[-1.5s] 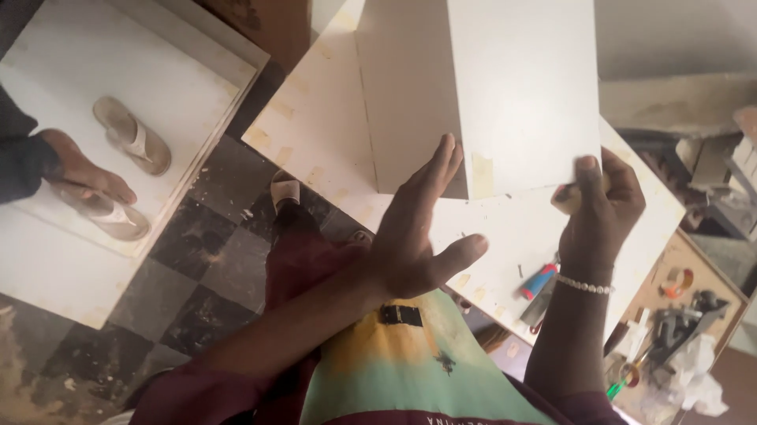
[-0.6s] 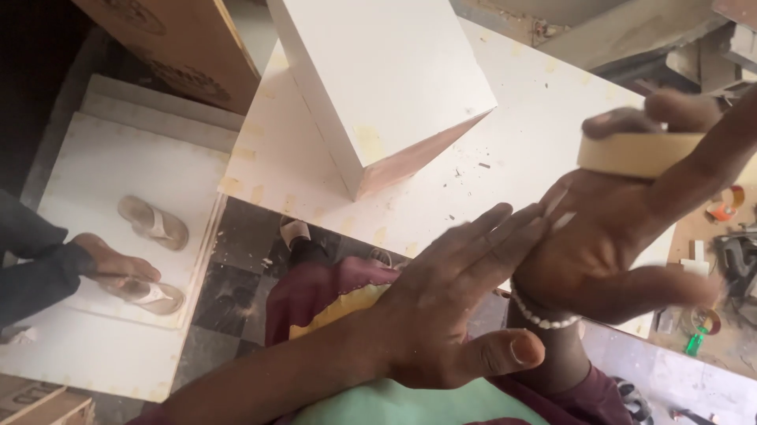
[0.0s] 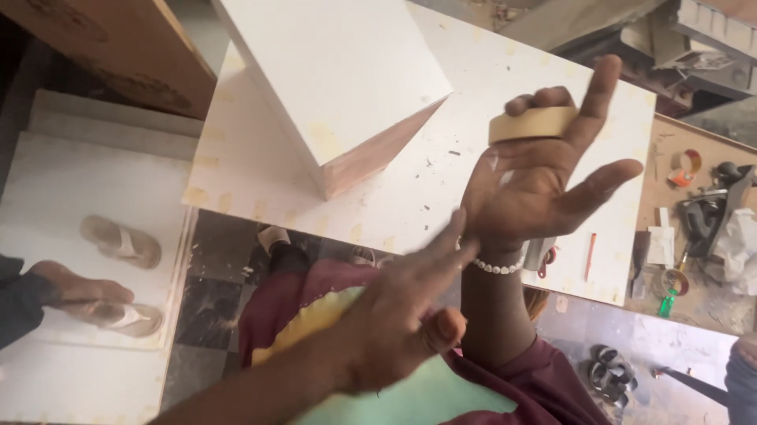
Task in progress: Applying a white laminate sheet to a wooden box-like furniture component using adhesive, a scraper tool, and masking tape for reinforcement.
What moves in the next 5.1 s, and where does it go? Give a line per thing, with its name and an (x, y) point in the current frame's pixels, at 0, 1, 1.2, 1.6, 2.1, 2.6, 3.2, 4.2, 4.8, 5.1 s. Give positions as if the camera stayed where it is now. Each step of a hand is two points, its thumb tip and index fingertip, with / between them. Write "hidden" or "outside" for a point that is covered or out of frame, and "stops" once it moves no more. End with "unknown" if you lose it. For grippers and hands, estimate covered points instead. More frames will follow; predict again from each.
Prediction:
masking tape roll: (535, 125) (461, 184) (478, 189) (445, 247) (487, 230) (540, 209) (483, 202) (434, 239) (428, 237) (436, 225)
left hand: (456, 331)/(463, 229) (421, 214)/(448, 208) (423, 228)/(449, 219) (384, 269)/(432, 239) (383, 281)/(422, 260) (450, 257)/(459, 258) (387, 235)/(399, 264) (340, 218)/(356, 262) (421, 255)/(368, 185) (434, 193)/(411, 151)
right hand: (638, 183)/(598, 85) (549, 249)/(510, 151) (520, 264)/(521, 151) (395, 313)/(432, 206) (428, 234)/(456, 172) (520, 218)/(512, 155) (493, 225)/(503, 163) (452, 262)/(442, 203) (443, 262)/(443, 193) (443, 233)/(448, 160)

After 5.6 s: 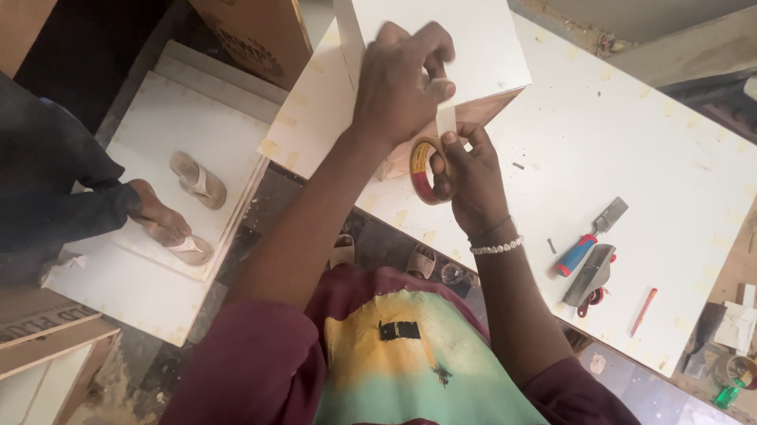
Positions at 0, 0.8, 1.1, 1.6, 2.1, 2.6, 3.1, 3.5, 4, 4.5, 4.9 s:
white laminated wooden box: (455, 59) (455, 59) (455, 59) (455, 59) (455, 59) (455, 59) (455, 59) (455, 59) (455, 59) (455, 59) (424, 31)
masking tape roll: (432, 170) (441, 156) (469, 177) (489, 142) (471, 159) (476, 156) (483, 152) (462, 159) (451, 171) (522, 164) (524, 88)
left hand: (448, 87)/(440, 61) (449, 122)/(458, 82) (445, 123)/(460, 60) (508, 72)/(479, 70) (491, 60)/(465, 29) (508, 92)/(502, 60) (482, 78)/(459, 63) (477, 80)/(452, 79) (477, 106)/(464, 89) (461, 107)/(462, 86) (457, 130)/(441, 64)
right hand: (449, 133)/(444, 130) (439, 140)/(441, 140) (460, 184)/(472, 167) (521, 120)/(527, 89) (484, 113)/(482, 122) (488, 122)/(489, 126) (488, 150)/(555, 87) (488, 122)/(490, 107) (467, 120)/(460, 123) (505, 147)/(516, 143) (497, 32)/(513, 40)

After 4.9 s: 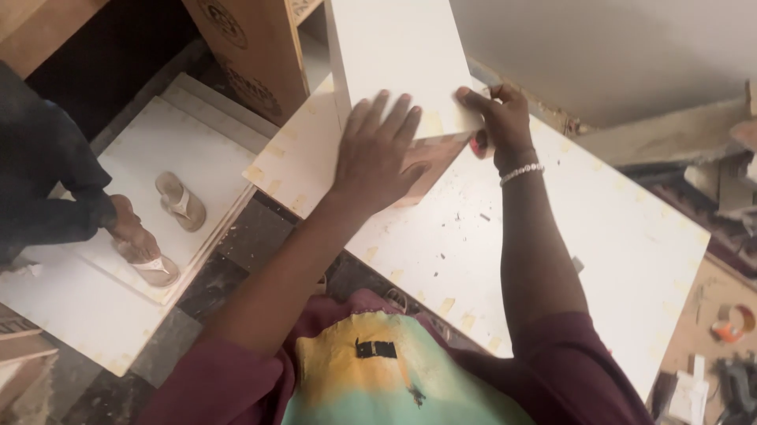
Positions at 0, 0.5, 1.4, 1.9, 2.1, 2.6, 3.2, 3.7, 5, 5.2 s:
white laminated wooden box: (402, 77) (351, 38) (372, 31) (370, 40) (378, 54) outside outside (301, 28) (362, 46) (386, 41)
masking tape roll: (483, 139) (453, 131) (467, 174) (514, 173) (524, 182) (510, 159) (446, 25) (346, 7) outside outside
left hand: (423, 164)/(414, 107) (343, 86)/(332, 66) outside (285, 74)/(276, 33) (286, 84)/(275, 48) (249, 50)/(245, 17) (260, 43)/(253, 10) (262, 55)/(260, 37) (270, 51)/(270, 26) (269, 33)/(256, 6)
right hand: (463, 91)/(477, 100) (453, 92)/(468, 93) (421, 172)/(474, 161) (473, 174)/(502, 168) (492, 186)/(513, 179) (479, 150)/(503, 139) (424, 38)/(445, 25) (345, 57)/(323, 26) (348, 56)/(329, 27) (358, 42)/(332, 2)

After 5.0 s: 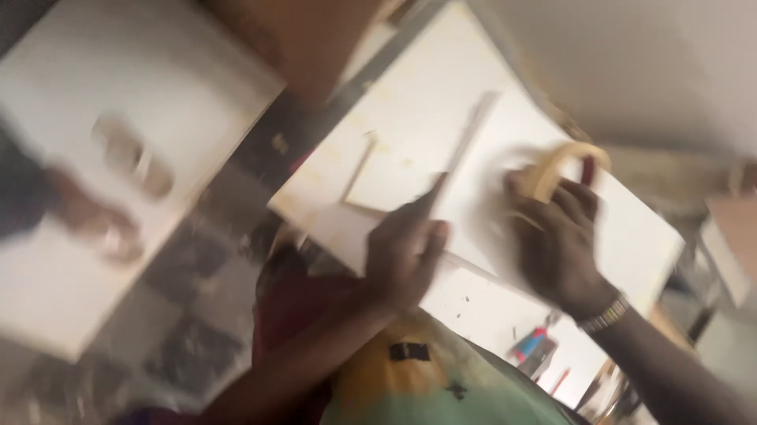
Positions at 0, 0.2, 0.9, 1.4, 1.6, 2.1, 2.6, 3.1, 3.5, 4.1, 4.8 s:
white laminated wooden box: (538, 213) (550, 211) (498, 209) stops
masking tape roll: (565, 175) (576, 169) (615, 372) (535, 370) (525, 403) (384, 342) (376, 263) (368, 259) (368, 266) (396, 334) (354, 282)
left hand: (445, 223)/(437, 175) (461, 217)/(423, 147) (580, 382)/(566, 376) (441, 365)/(427, 384) (439, 364)/(414, 310) (417, 290)/(393, 270) (463, 219)/(446, 195) (440, 236)/(444, 213) (435, 249)/(445, 221) (416, 277)/(436, 219) (439, 237)/(428, 212)
right hand: (517, 218)/(517, 198) (533, 205)/(534, 176) (602, 415)/(587, 410) (536, 412)/(514, 405) outside/(537, 393) (396, 354)/(447, 297) (423, 249)/(420, 237) (422, 233)/(412, 234) (418, 239)/(413, 244) (394, 344)/(473, 324) (404, 275)/(404, 258)

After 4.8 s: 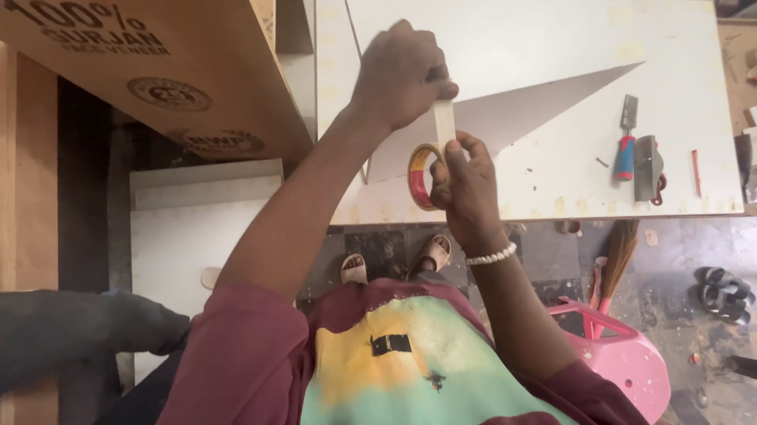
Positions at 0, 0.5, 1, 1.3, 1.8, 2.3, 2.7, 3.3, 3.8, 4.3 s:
masking tape roll: (427, 177) (427, 184) (458, 154) (493, 169) (519, 136) (499, 147) (503, 156) (524, 157) (532, 139) (490, 144)
left hand: (458, 98)/(437, 88) (448, 108)/(439, 98) (457, 119)/(450, 84) (477, 121)/(458, 75) (526, 65)/(508, 67) (519, 62)/(498, 45) (540, 106)/(533, 66) (531, 103)/(535, 66) (533, 75)/(512, 78) (515, 70)/(494, 63)
right hand: (454, 141)/(448, 137) (443, 131)/(439, 136) (432, 153)/(439, 154) (486, 170)/(510, 133) (554, 109)/(548, 93) (510, 107)/(500, 114) (518, 112)/(510, 119) (517, 157)/(518, 155) (539, 133)/(578, 77) (512, 115)/(512, 107)

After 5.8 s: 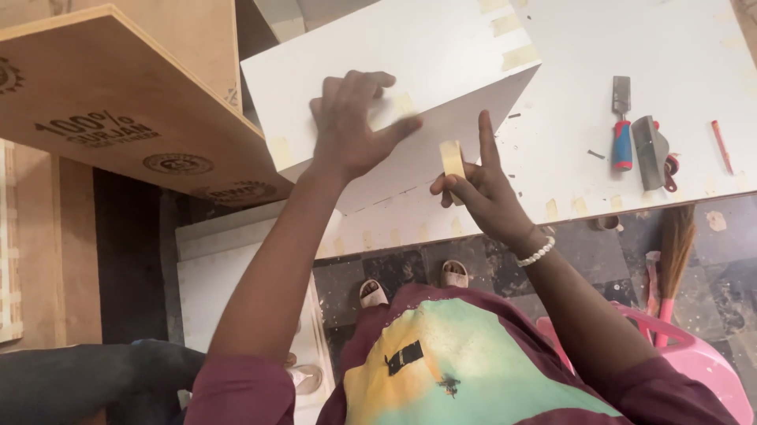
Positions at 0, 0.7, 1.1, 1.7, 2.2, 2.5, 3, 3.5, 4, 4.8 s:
masking tape roll: (453, 171) (456, 162) (450, 148) (457, 175) (527, 125) (529, 131) (520, 145) (526, 149) (530, 121) (521, 146)
left hand: (421, 130)/(398, 92) (455, 65)/(432, 56) (468, 97)/(448, 61) (464, 110)/(454, 66) (528, 69)/(503, 73) (542, 43)/(516, 49) (549, 80)/(529, 57) (529, 82)/(529, 40) (521, 62)/(500, 64) (538, 94)/(515, 53)
right hand: (447, 172)/(479, 115) (460, 121)/(457, 122) (450, 109)/(444, 115) (452, 168)/(457, 156) (549, 106)/(557, 69) (558, 97)/(556, 81) (529, 91)/(524, 103) (519, 145)/(527, 130) (552, 99)/(557, 62) (522, 96)/(519, 111)

